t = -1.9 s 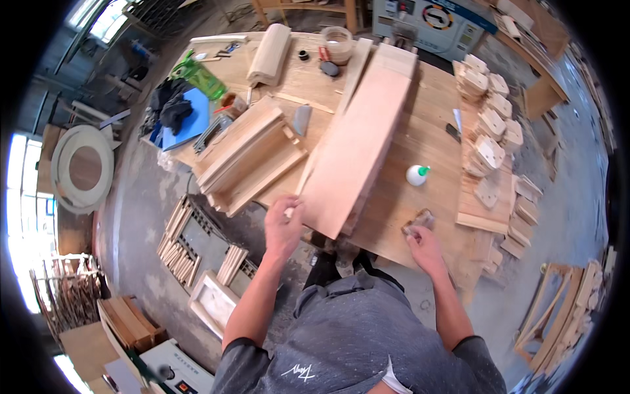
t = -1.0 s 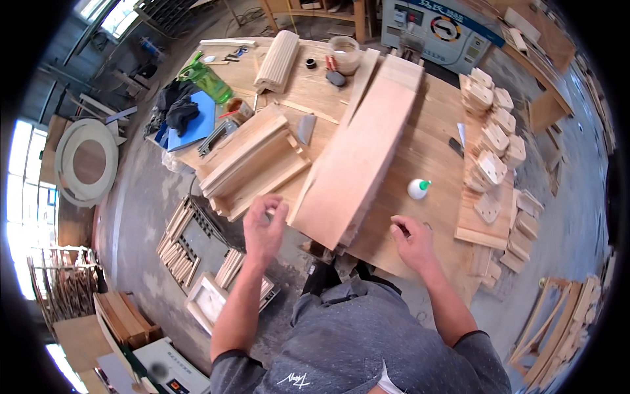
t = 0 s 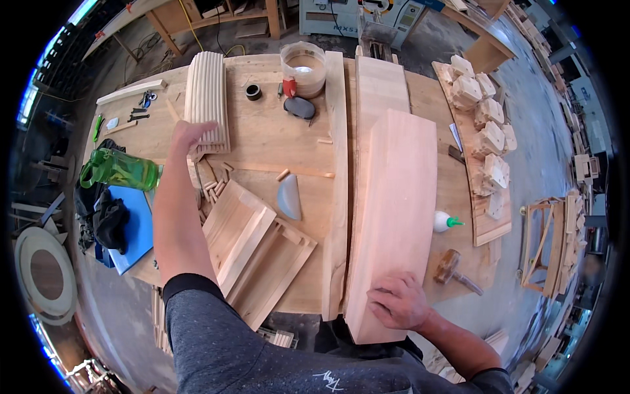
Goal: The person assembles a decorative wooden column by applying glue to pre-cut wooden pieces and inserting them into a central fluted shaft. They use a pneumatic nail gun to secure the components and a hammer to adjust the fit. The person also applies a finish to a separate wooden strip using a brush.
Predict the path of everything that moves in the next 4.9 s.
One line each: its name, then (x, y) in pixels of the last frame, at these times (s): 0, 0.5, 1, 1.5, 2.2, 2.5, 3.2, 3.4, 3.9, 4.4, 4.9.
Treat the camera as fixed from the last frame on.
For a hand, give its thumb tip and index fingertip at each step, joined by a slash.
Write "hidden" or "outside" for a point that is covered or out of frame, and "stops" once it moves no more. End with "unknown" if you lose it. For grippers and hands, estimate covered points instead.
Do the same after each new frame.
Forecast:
fluted wooden corner column: (207, 100) (190, 89) (367, 323) (449, 313) (455, 331) (455, 331) (480, 331) (463, 324) (466, 294) (482, 296) (483, 296)
rounded wooden cap block with holes: (497, 170) (497, 170) (497, 170) (497, 170) (494, 168) (485, 169) (462, 226) stops
left hand: (215, 123)/(199, 128) (180, 119)/(198, 119) (393, 299)/(384, 271) (433, 329)/(408, 284) (424, 329)/(364, 294) (450, 357)/(362, 366) (508, 347)/(444, 369) (491, 327)/(475, 319) (490, 317)/(470, 269) (498, 316)/(490, 270) (499, 316)/(486, 263)
right hand: (375, 304)/(371, 295) (373, 301)/(370, 291) (407, 317)/(414, 286) (414, 296)/(414, 277) (489, 182)/(501, 158) (482, 185)/(488, 154) (425, 225)/(433, 207) (442, 228)/(442, 207) unknown

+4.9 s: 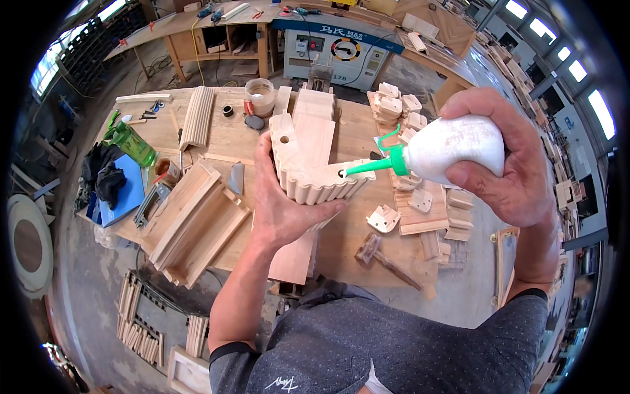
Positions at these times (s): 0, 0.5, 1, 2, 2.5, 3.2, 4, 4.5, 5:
white glue bottle with green nozzle: (451, 149) (450, 153) (447, 141) (371, 75) (379, 87) (427, 221) (366, 179) hidden hidden
trough-shaped molded wooden assembly: (195, 225) (195, 225) (195, 225) (195, 225) (195, 225) (195, 225) (195, 225) (195, 225) (181, 215)
left hand: (338, 203)/(279, 131) (338, 204)/(278, 131) (339, 204)/(281, 132) (343, 204)/(278, 131) (342, 205)/(277, 131) (299, 246)/(262, 221) (297, 278)/(284, 278) (224, 249)/(216, 249) (196, 231)/(184, 220)
right hand: (447, 188)/(445, 117) (443, 188)/(438, 117) (448, 175)/(442, 103) (367, 100)/(352, 49) (372, 105)/(361, 58) (421, 227)/(423, 217) (364, 180)/(369, 167) (374, 191)/(380, 177) (377, 222)/(385, 209)

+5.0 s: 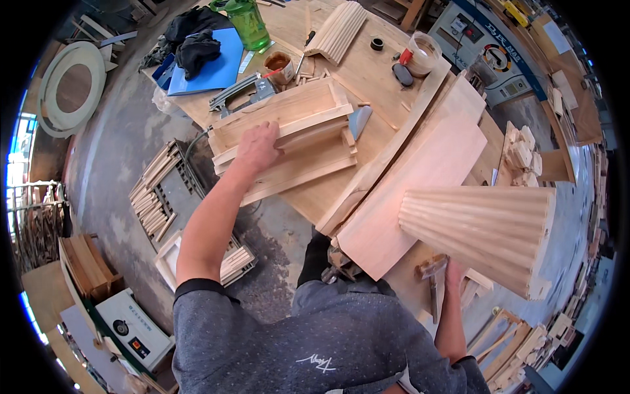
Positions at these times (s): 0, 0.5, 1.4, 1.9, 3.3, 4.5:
trough-shaped molded wooden assembly: (283, 138) (280, 166) (163, 116) (188, 31) (198, 44) (198, 44)
left hand: (281, 152)/(274, 134) (279, 170)/(269, 156) (150, 118)/(137, 118) (181, 27)/(168, 23) (260, 130)/(266, 120) (553, 211)/(558, 204)
right hand: (450, 249)/(463, 240) (447, 258)/(462, 249) (414, 256)/(414, 249) (411, 272)/(409, 267) (296, 120)/(299, 123) (546, 297)/(545, 289)

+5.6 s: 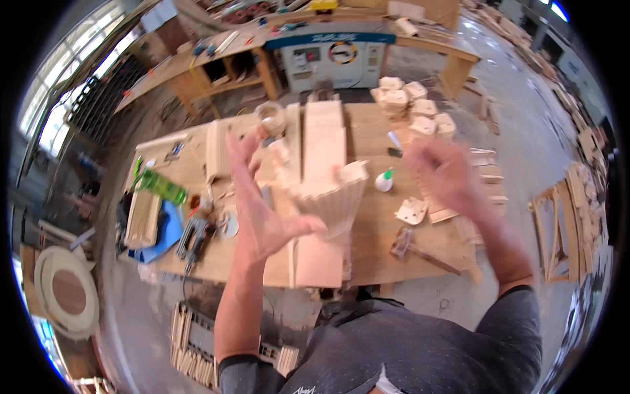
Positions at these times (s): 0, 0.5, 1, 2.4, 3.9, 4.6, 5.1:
fluted wooden corner column: (325, 195) (315, 197) (332, 198) (325, 200) (300, 204) (298, 205) (301, 202)
white glue bottle with green nozzle: (384, 181) (384, 181) (384, 181) (384, 181) (433, 231) (427, 229) (426, 230)
wooden mallet: (406, 245) (398, 246) (504, 78) (372, 90) (379, 238) stops
left hand: (327, 222)/(231, 136) (329, 221)/(299, 151) (349, 213)/(306, 144) (341, 216)/(302, 155) (337, 218)/(280, 161) (344, 219)/(278, 160) (351, 218)/(278, 159)
right hand: (406, 158)/(410, 162) (410, 266)/(411, 262) (494, 162)/(506, 98) (414, 144)/(405, 102) (430, 244)/(436, 232) (428, 238)/(434, 235) (426, 235)/(433, 234)

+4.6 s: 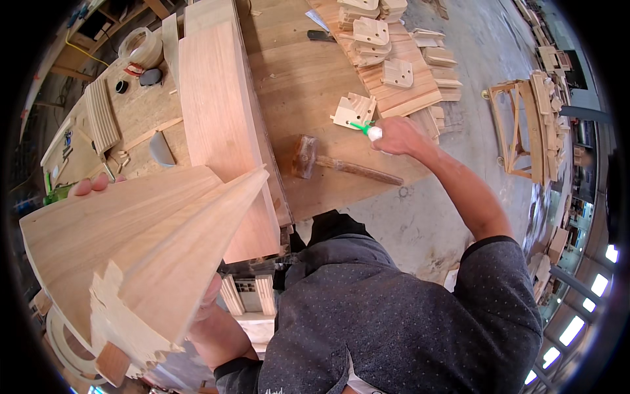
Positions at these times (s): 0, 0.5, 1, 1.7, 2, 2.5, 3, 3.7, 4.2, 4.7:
rounded wooden cap block with holes: (353, 111) (353, 111) (353, 111) (353, 111) (353, 111) (353, 111) (353, 111) (346, 112) (332, 75) hidden
white glue bottle with green nozzle: (376, 135) (376, 137) (373, 138) (390, 139) (389, 137) (391, 131) (381, 113) (313, 79) stops
left hand: (215, 282)/(76, 189) (225, 290)/(70, 195) (230, 298)/(73, 190) (204, 276)/(74, 194) (202, 270)/(77, 198) (201, 266)/(80, 213) (207, 277)/(75, 197) (202, 277)/(74, 185) (193, 292)/(75, 167) (210, 280)/(54, 162)
right hand: (379, 145)/(386, 139) (376, 143)/(384, 138) (373, 144)/(382, 139) (384, 142)/(388, 140) (382, 139)/(390, 138) (383, 131)/(392, 135) (374, 115)/(380, 104) (345, 118)/(341, 92) (358, 79)/(351, 67) unknown

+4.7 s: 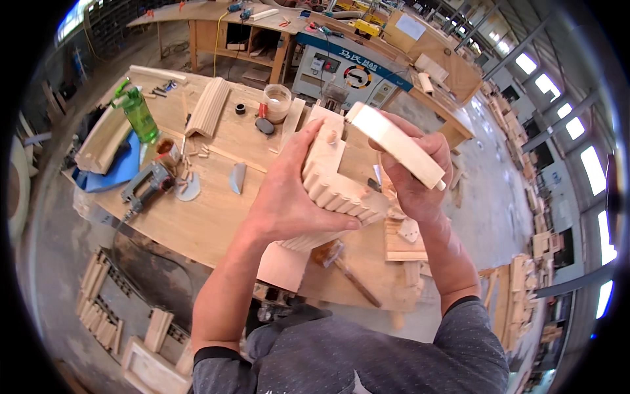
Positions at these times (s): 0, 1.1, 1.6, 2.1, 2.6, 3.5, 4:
fluted wooden corner column: (333, 192) (368, 176) (378, 169) (345, 192) (333, 198) (347, 191) (299, 185)
rounded wooden cap block with holes: (396, 145) (389, 148) (402, 128) (370, 166) (369, 169) (369, 152) (365, 139)
left hand: (355, 221)/(320, 121) (358, 208)/(331, 121) (350, 196)/(325, 141) (365, 223)/(348, 114) (362, 217)/(353, 155) (361, 187)/(359, 143) (304, 219)/(271, 167)
right hand: (385, 161)/(406, 141) (390, 162)/(387, 123) (385, 149)/(381, 112) (387, 170)/(375, 142) (388, 171)/(365, 142) (354, 78)/(347, 67) (363, 261)/(361, 266)

